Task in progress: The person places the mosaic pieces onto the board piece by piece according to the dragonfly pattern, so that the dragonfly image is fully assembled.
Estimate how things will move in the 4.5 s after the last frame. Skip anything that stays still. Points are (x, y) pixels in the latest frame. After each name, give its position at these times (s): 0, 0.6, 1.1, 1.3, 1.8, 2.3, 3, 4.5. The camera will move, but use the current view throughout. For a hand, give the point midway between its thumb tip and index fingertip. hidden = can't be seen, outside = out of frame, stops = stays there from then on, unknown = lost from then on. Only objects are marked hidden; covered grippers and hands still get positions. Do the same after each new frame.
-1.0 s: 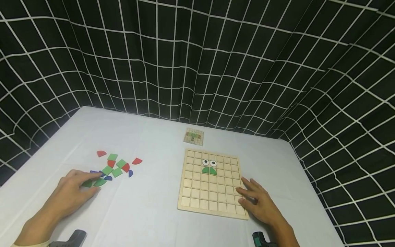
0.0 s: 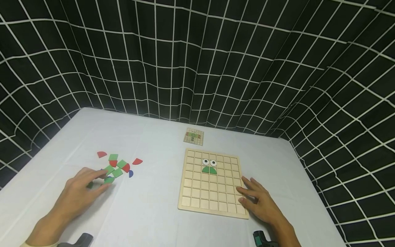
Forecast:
green quarter-circle piece: (109, 180) (121, 175) (140, 170) (150, 168) (173, 166) (195, 169) (207, 172) (214, 177)
left hand: (112, 180) (127, 172) (144, 168) (152, 166) (177, 164) (200, 168) (214, 172) (219, 176)

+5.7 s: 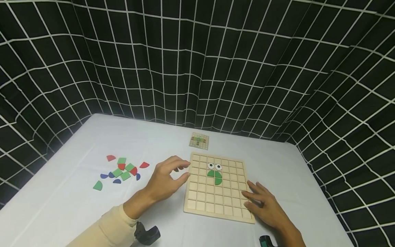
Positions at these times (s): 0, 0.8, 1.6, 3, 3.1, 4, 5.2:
green quarter-circle piece: (98, 186) (98, 186) (98, 186) (98, 186) (98, 186) (102, 187) (114, 177)
left hand: (193, 170) (122, 164) (97, 178) (103, 180) (104, 179) (108, 186) (123, 174)

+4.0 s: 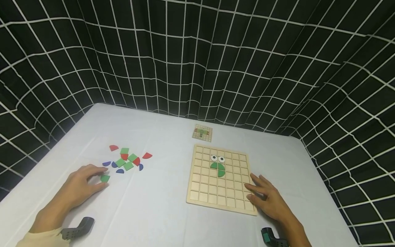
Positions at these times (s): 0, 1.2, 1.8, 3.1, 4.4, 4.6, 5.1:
green quarter-circle piece: (105, 178) (117, 169) (156, 162) (209, 167) (212, 170) (213, 172) (214, 173)
left hand: (111, 177) (125, 166) (166, 160) (220, 167) (219, 169) stops

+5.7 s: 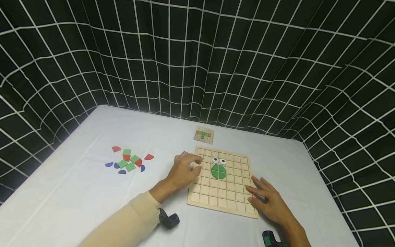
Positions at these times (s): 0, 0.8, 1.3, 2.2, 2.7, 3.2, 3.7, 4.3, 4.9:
green square piece: (135, 158) hidden hidden (134, 158) (135, 157) (136, 153) (153, 150) (185, 153) (202, 161)
left hand: (205, 164) (150, 147) (142, 153) (138, 155) (140, 155) (138, 153) (154, 151) (187, 152) (206, 160)

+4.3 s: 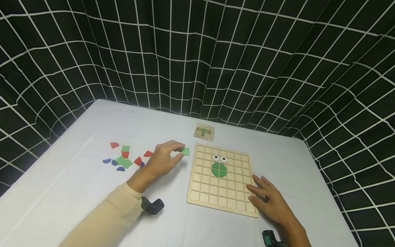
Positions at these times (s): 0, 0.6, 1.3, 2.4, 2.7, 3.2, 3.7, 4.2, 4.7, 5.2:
green square piece: (186, 151) (203, 160) (209, 164) stops
left hand: (188, 151) (207, 158) (212, 162) (207, 159) (198, 154) (164, 152) (130, 156) (131, 162) stops

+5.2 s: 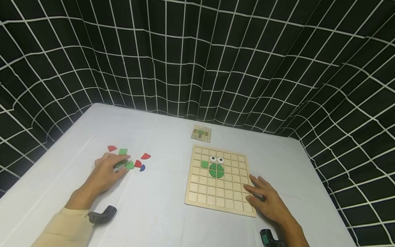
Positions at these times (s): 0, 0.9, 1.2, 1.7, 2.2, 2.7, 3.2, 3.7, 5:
green square piece: (130, 165) (148, 156) (166, 158) (195, 165) (204, 171) stops
left hand: (130, 164) (149, 157) (167, 159) (197, 164) (207, 170) (208, 170) (195, 162) (169, 151) (148, 153)

